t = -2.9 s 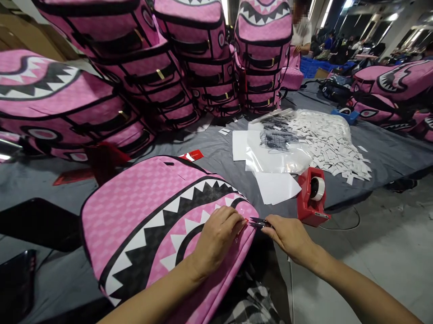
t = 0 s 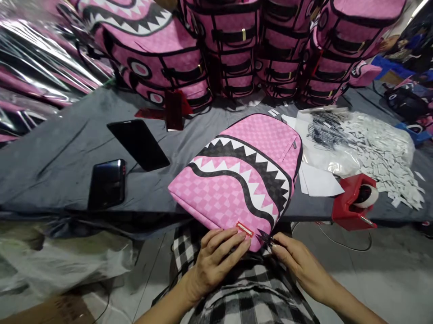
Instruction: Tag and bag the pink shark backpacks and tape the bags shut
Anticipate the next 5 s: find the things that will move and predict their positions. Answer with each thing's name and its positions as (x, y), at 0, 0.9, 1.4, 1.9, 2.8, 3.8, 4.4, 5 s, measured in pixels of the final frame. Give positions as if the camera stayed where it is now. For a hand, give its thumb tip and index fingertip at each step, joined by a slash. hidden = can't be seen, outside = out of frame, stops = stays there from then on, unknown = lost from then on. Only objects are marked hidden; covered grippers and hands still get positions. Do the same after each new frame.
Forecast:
pink shark backpack: (242, 178) (239, 176) (238, 174) (237, 174) (234, 176) (235, 182) stops
black thread snips: (266, 238) (263, 245) (260, 242) (255, 238) (249, 233) (248, 217) (239, 214) (235, 217)
left hand: (239, 245)/(250, 243) (239, 246)/(247, 246) (239, 246)/(248, 247) (238, 247)/(247, 248) (236, 251)/(246, 249) (213, 251)/(209, 250) (231, 239)/(216, 262) (229, 239)/(224, 254)
right hand: (270, 245)/(270, 258) (268, 247)/(269, 266) (264, 247)/(263, 256) (258, 244)/(261, 253) (252, 239)/(260, 251) (251, 219)/(262, 216) (241, 214)/(254, 210) (235, 216)/(253, 211)

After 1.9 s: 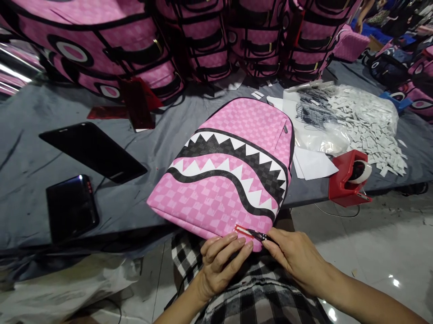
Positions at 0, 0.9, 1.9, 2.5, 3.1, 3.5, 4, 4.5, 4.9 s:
pink shark backpack: (228, 171) (224, 173) (226, 182) (227, 177) stops
black thread snips: (257, 235) (250, 231) (247, 216) (236, 214) (233, 219) stops
left hand: (241, 247)/(251, 247) (239, 254)/(250, 250) (214, 262)/(209, 261) (232, 241)/(220, 267) (230, 243)/(227, 258) (231, 243)/(231, 249) stops
right hand: (262, 241)/(265, 248) (254, 236)/(265, 246) (250, 218)/(262, 211) (238, 214)/(252, 206) (232, 221)/(251, 208) stops

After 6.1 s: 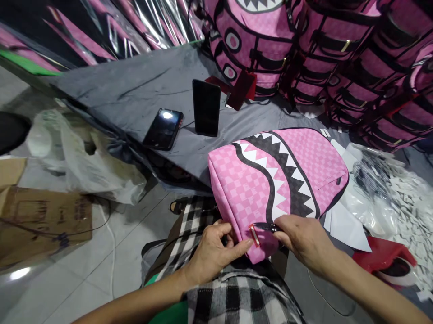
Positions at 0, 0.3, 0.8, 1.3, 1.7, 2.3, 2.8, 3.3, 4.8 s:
black thread snips: (267, 227) (278, 274) (276, 274) (275, 271) (275, 267) (273, 259) (271, 256) (270, 252) (269, 250)
left hand: (250, 240)/(239, 248) (254, 248)/(243, 258) (256, 245)/(240, 261) (256, 245)/(239, 261) (255, 245)/(239, 260) (252, 246)/(240, 261) (252, 247)/(240, 260) (252, 247)/(240, 261) (251, 247)/(243, 259)
right hand: (273, 239)/(281, 243) (288, 273)/(279, 305) (287, 273)/(274, 301) (286, 269)/(274, 298) (286, 264)/(276, 292) (284, 256)/(275, 286) (282, 249)/(272, 282) (278, 247)/(271, 282) (277, 247)/(270, 283)

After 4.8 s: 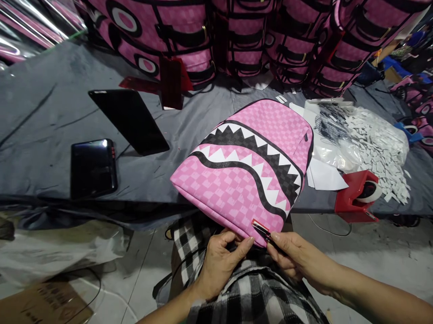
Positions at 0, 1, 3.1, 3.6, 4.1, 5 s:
pink shark backpack: (249, 167) (254, 170) (261, 173) (292, 141) (271, 167) (241, 186)
black thread snips: (265, 234) (267, 264) hidden hidden hidden hidden
left hand: (251, 238)/(249, 250) (240, 240)/(241, 249) (246, 103)/(231, 120) unknown
right hand: (270, 230)/(277, 259) (280, 274)/(286, 286) (307, 177)/(301, 176) (369, 130)/(351, 129) (317, 174)/(319, 151) unknown

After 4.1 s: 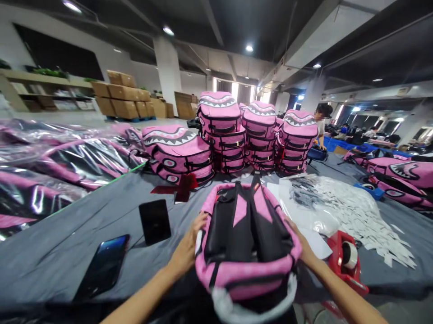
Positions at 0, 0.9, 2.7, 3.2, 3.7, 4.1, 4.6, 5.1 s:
pink shark backpack: (248, 238) (229, 269) hidden hidden (221, 213) stops
small translucent plastic bag: hidden hidden hidden hidden (289, 287) (273, 311) (288, 292) (257, 298)
red hang tag: hidden hidden hidden hidden hidden (243, 291) (242, 282) outside
left hand: (206, 240)/(209, 221) (245, 224)/(243, 208) unknown

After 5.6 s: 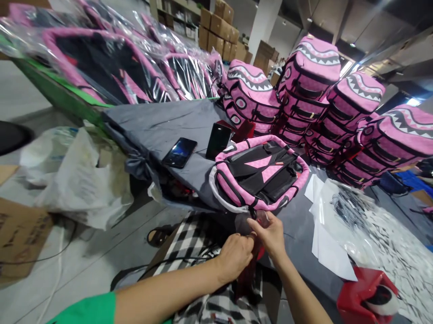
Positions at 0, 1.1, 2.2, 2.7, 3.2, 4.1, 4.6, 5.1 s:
small translucent plastic bag: (252, 227) (257, 240) (244, 230) (250, 225) (245, 247) (252, 250) (250, 245) (250, 242)
red hang tag: (249, 268) (244, 240) hidden hidden hidden hidden hidden hidden
left hand: (252, 246)/(255, 243) (248, 220)/(243, 216) (249, 213)/(248, 217) (251, 214)/(246, 215) (256, 216)/(255, 219) (257, 217)/(256, 213) (260, 219)/(255, 217) (257, 220)/(253, 222)
right hand: (253, 216)/(257, 223) (261, 215)/(258, 215) (248, 226)/(244, 217) (254, 213)/(254, 211) (248, 218)/(247, 216) (257, 211)/(253, 216) (270, 220)/(267, 218) outside

